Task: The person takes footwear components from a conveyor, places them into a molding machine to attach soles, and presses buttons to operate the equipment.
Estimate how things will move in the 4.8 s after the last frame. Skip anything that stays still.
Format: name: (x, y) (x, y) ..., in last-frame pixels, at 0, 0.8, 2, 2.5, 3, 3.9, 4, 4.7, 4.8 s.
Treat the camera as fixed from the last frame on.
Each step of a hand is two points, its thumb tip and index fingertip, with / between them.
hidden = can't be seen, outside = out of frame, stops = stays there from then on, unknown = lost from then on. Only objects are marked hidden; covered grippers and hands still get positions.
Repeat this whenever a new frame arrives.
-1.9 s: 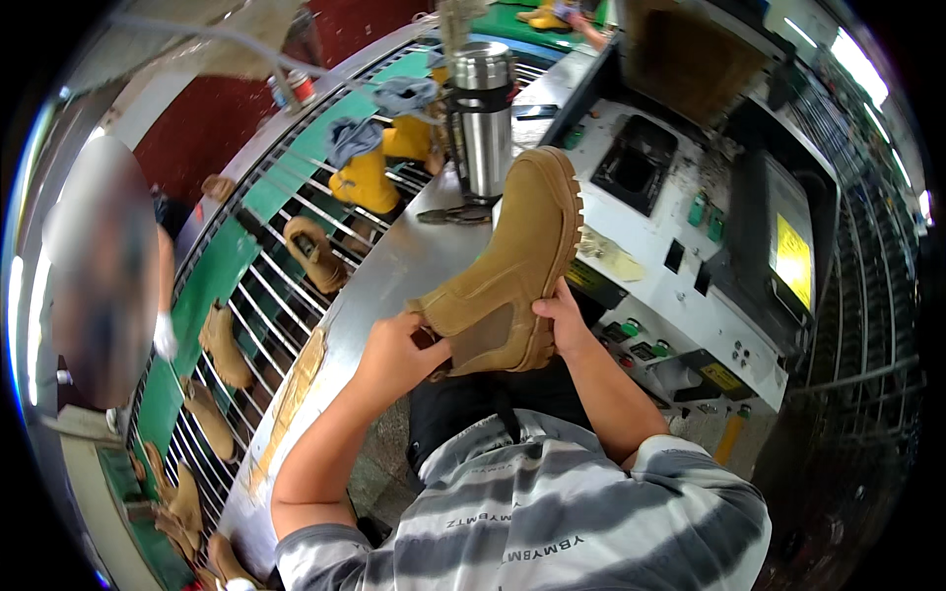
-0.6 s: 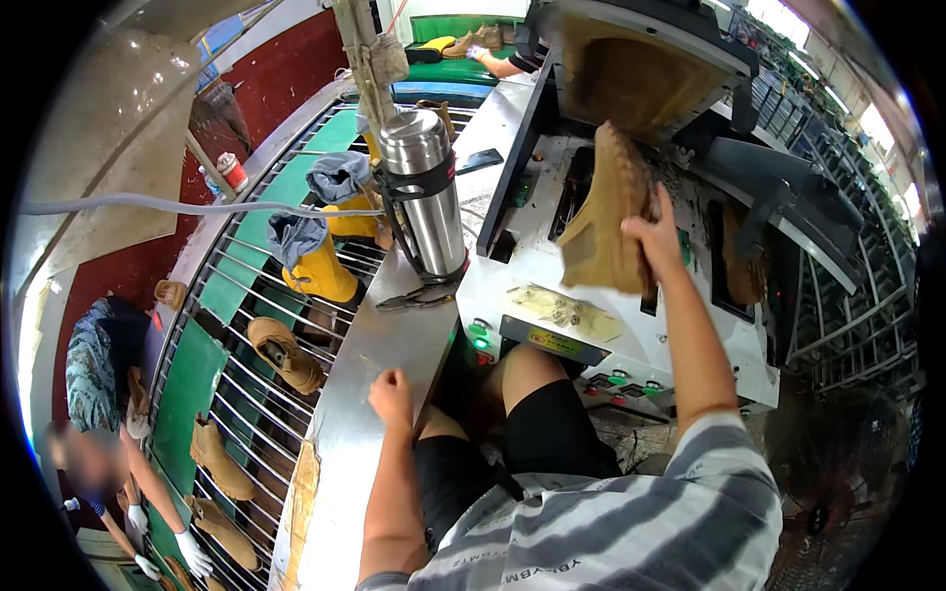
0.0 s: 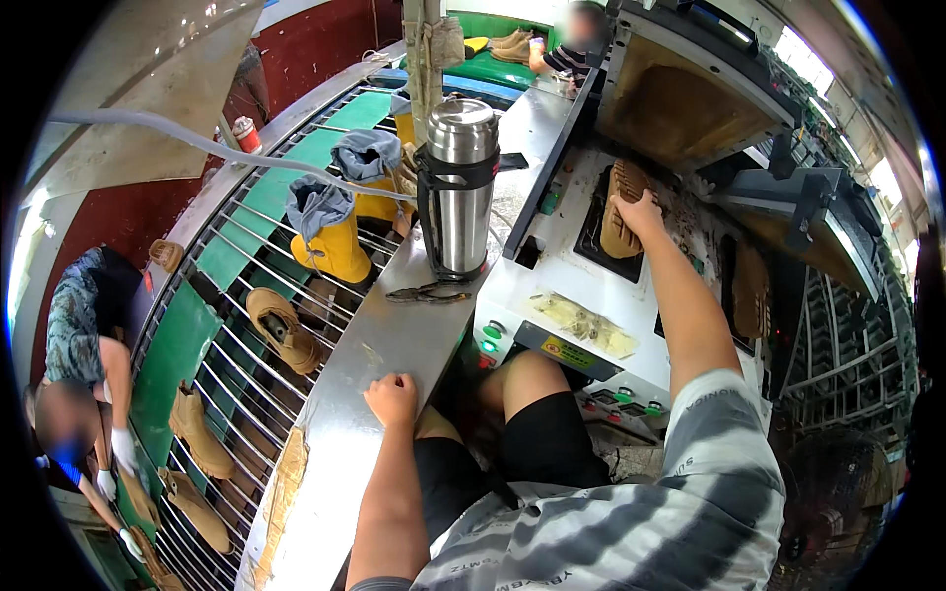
tan ankle boot: (749, 291) (749, 291) (751, 290) (779, 331) (617, 419) (242, 388) (257, 385) stops
tan ankle boot: (200, 433) (200, 433) (200, 433) (200, 433) (200, 433) (200, 433) (200, 433) (209, 462) (239, 492)
left hand: (400, 378)/(400, 387) (406, 377)/(400, 381) (461, 379)/(471, 373) (462, 410)/(470, 407) (523, 502)/(509, 424) (281, 402)/(244, 400) (259, 430)/(233, 429) (194, 469)/(173, 448) (214, 495)/(187, 462)
right hand: (613, 198)/(648, 190) (602, 226)/(626, 212) (747, 301)/(760, 289) (747, 351)/(777, 350) (596, 480)/(576, 433) (540, 411)/(540, 404) (565, 402)/(567, 400) (529, 402)/(530, 398) (504, 417)/(498, 407)

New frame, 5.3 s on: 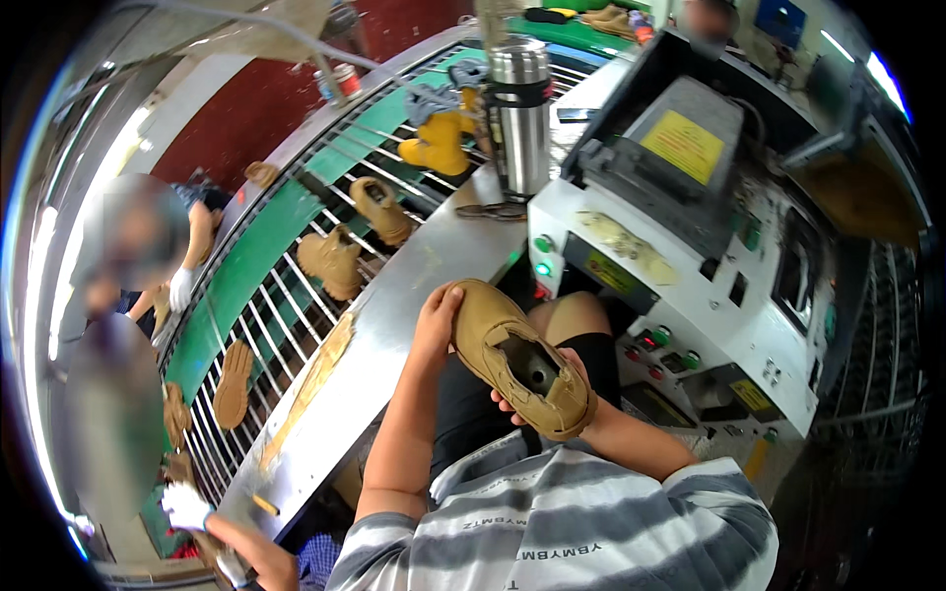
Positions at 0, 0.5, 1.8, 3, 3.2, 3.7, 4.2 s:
tan ankle boot: (517, 359) (645, 318) (786, 345) (812, 267) (816, 263) (823, 275) (823, 275)
left hand: (457, 290)/(460, 282) (568, 375)/(569, 371) (699, 383)/(711, 361) (505, 338)/(509, 340) (514, 339)/(518, 342) (638, 381)/(636, 380) (654, 366)/(653, 371)
right hand: (564, 338)/(501, 361) (672, 368)/(653, 301) (791, 386)/(803, 340) (804, 262)/(826, 264) (797, 279)/(817, 273) (804, 377)/(811, 373) (725, 438)/(718, 443)

